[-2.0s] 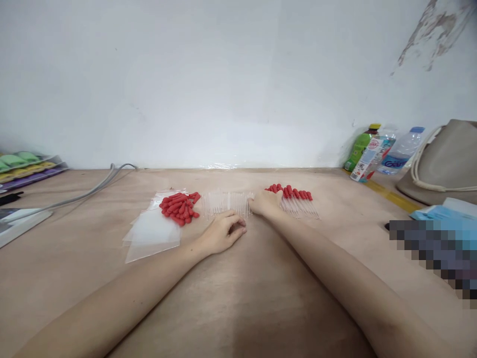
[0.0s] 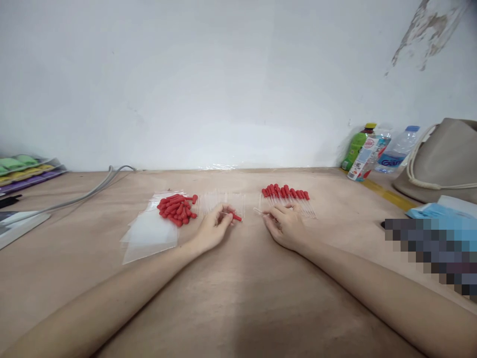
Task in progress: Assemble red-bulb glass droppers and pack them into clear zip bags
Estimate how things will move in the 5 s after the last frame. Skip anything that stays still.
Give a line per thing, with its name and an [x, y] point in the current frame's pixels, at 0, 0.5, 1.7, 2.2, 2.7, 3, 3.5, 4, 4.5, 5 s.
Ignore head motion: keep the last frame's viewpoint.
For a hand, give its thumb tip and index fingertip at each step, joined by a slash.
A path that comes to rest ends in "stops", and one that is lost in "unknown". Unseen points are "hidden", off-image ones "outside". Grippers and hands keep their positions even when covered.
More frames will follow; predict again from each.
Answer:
clear glass dropper tube: [259, 212] [251, 217] [251, 227] [251, 228] [248, 229] [262, 210] [260, 195] hidden hidden hidden
red rubber bulb: [235, 216] [235, 217] [239, 226] [237, 228] [236, 227] [253, 202] [255, 185] [260, 192] stops
clear glass dropper tube: hidden hidden hidden hidden hidden hidden hidden hidden [247, 204] [256, 208]
left hand: [231, 210]/[232, 209] [241, 219]/[236, 218] [244, 229]/[245, 230] [245, 230]/[246, 229] [245, 231]/[245, 229] [238, 226]/[241, 211] [237, 230]/[240, 222] [238, 230]/[241, 226] [238, 230]/[240, 228] [199, 192]/[200, 192]
right hand: [268, 216]/[263, 215] [261, 222]/[256, 220] [259, 227]/[252, 227] [257, 227]/[255, 231] [253, 228]/[255, 235] [264, 212]/[266, 220] [261, 194]/[262, 200] [263, 198]/[268, 204] [250, 200]/[252, 204] [264, 212]/[265, 214]

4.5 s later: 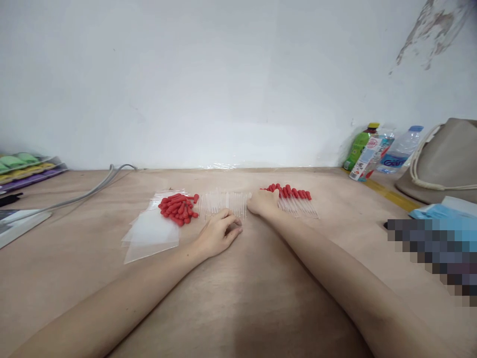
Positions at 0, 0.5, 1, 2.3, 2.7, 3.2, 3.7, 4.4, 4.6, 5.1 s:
clear glass dropper tube: [249, 204] [259, 208] [260, 208] [252, 221] [251, 225] [251, 225] [249, 227] [266, 212] [273, 199] hidden
red rubber bulb: hidden hidden [195, 193] [237, 217] [238, 222] [236, 225] [237, 226] [254, 206] [266, 188] [261, 192]
left hand: [241, 229]/[242, 228] [201, 191]/[202, 191] [198, 197]/[197, 193] [243, 222]/[242, 220] [241, 223]/[244, 224] [243, 230]/[243, 229] [243, 230]/[244, 228] [240, 228]/[239, 207] [241, 229]/[242, 227] [241, 229]/[235, 231]
right hand: [252, 200]/[254, 203] [266, 212]/[267, 213] [266, 213]/[266, 212] [260, 226]/[260, 228] [260, 227]/[256, 229] [260, 225]/[257, 228] [254, 225]/[258, 235] [268, 213]/[274, 223] [275, 195]/[279, 204] [266, 196]/[272, 201]

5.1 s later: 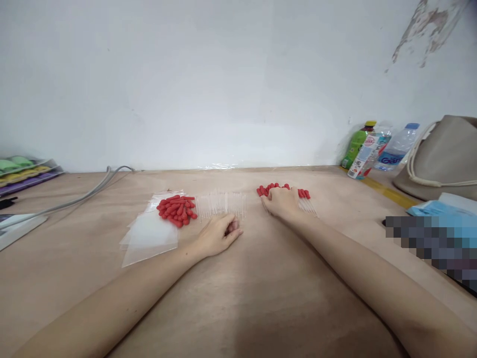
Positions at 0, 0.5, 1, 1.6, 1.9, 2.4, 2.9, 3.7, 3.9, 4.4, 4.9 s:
clear glass dropper tube: hidden [244, 203] [251, 200] [259, 212] [259, 212] [256, 214] [249, 221] [250, 224] [250, 228] [253, 225] [250, 228]
red rubber bulb: hidden hidden hidden [189, 193] [191, 188] [236, 219] [237, 219] [239, 225] [240, 229] [235, 225] [235, 229]
left hand: [240, 230]/[234, 231] [240, 232]/[230, 236] [220, 207]/[220, 210] [192, 199]/[189, 199] [193, 190]/[192, 190] [240, 225]/[241, 219] [240, 222]/[242, 222] [240, 228]/[246, 227] [241, 230]/[246, 231] [242, 230]/[244, 226] [243, 233]/[244, 231]
right hand: [264, 195]/[270, 200] [244, 200]/[248, 202] [254, 200]/[256, 201] [267, 216]/[268, 216] [265, 217]/[265, 214] [263, 218]/[259, 217] [256, 225]/[253, 224] [257, 226]/[252, 226] [257, 227]/[254, 231] [262, 227]/[258, 226] [257, 227]/[259, 233]

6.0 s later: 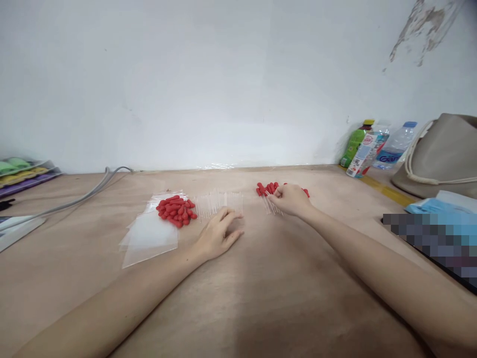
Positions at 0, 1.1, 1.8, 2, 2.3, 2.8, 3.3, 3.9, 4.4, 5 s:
clear glass dropper tube: hidden [240, 205] [265, 208] [263, 208] [263, 209] [262, 212] [255, 220] [252, 226] stops
red rubber bulb: hidden hidden hidden hidden [195, 202] [240, 217] [240, 223] [239, 226] stops
left hand: [241, 230]/[245, 219] [240, 231]/[241, 232] unknown
right hand: [272, 197]/[276, 206] [241, 202]/[245, 203] [270, 213]/[272, 214] [268, 213]/[270, 215] [269, 213]/[271, 215] [268, 214]/[268, 216] [265, 224]/[259, 223] [261, 227]/[255, 229] [260, 227]/[254, 228] [260, 227]/[258, 231]

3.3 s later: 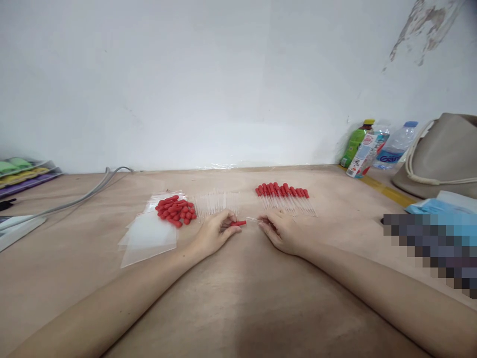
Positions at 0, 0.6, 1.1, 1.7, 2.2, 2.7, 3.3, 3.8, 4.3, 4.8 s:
clear glass dropper tube: [253, 220] [251, 226] [251, 228] [251, 228] [248, 229] [267, 208] [265, 201] hidden hidden hidden
red rubber bulb: [238, 223] [237, 226] [236, 227] [236, 228] [236, 229] [256, 200] [260, 189] hidden hidden hidden
clear glass dropper tube: hidden hidden hidden hidden hidden hidden hidden [238, 206] [237, 205] [264, 210]
left hand: [240, 227]/[236, 224] [241, 228]/[244, 228] [243, 230]/[245, 229] [243, 232]/[245, 230] [243, 233]/[245, 231] [237, 229]/[238, 211] [238, 231]/[239, 227] [238, 230]/[240, 231] [228, 221]/[228, 220] [194, 206]/[193, 208]
right hand: [263, 224]/[258, 223] [260, 227]/[254, 229] [259, 227]/[253, 228] [259, 227]/[257, 231] [253, 227]/[257, 237] [269, 208]/[274, 217] [269, 194]/[274, 201] [238, 200]/[244, 203] [241, 198]/[243, 204] [269, 215]/[272, 218]

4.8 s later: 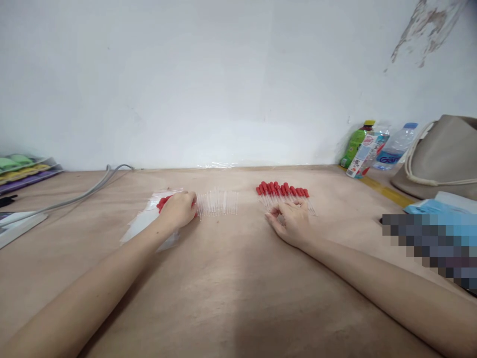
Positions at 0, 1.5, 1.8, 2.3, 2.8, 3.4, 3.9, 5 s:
clear glass dropper tube: [265, 209] [253, 220] [251, 223] [252, 226] [250, 229] [275, 194] hidden hidden
red rubber bulb: [195, 206] [239, 217] [237, 222] [238, 227] [237, 229] [268, 182] [259, 190] hidden
left hand: [195, 204]/[194, 206] [241, 221]/[242, 221] [243, 226]/[245, 227] [244, 231]/[246, 231] [244, 232]/[248, 230] [240, 229]/[246, 222] [240, 230]/[246, 221] unknown
right hand: [270, 213]/[273, 216] [262, 224]/[259, 225] [260, 225]/[257, 227] [260, 226]/[257, 228] [254, 227]/[259, 235] [275, 192]/[278, 201] [260, 193]/[266, 199] [252, 206]/[256, 209]

